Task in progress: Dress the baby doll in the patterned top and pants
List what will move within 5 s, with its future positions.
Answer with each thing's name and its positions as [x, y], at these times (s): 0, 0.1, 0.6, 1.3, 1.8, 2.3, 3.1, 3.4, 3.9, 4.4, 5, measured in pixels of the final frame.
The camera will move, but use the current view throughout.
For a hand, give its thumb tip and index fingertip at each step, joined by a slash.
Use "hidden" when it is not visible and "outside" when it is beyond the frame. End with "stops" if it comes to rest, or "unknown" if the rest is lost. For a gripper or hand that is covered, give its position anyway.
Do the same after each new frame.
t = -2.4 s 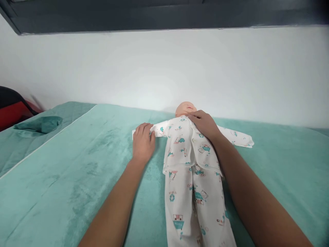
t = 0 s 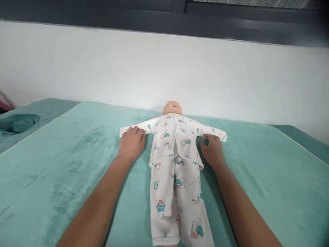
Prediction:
left hand: [144, 135]/[145, 135] [140, 134]/[140, 136] [138, 134]/[137, 139] [140, 135]/[138, 138] [141, 139]/[143, 141] outside/[174, 224] outside outside outside [170, 246]/[176, 229] outside/[171, 231]
right hand: [202, 142]/[203, 134] [208, 142]/[211, 137] [221, 135]/[222, 132] [222, 133]/[222, 125] [202, 137]/[204, 128] [210, 240]/[206, 218] outside outside/[180, 240] outside outside outside/[195, 241]

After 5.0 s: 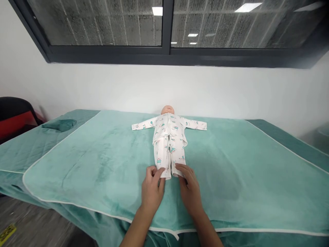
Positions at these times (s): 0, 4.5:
left hand: [162, 176]/[165, 169] [161, 199]/[160, 190]
right hand: [182, 176]/[176, 168] [219, 147]/[230, 132]

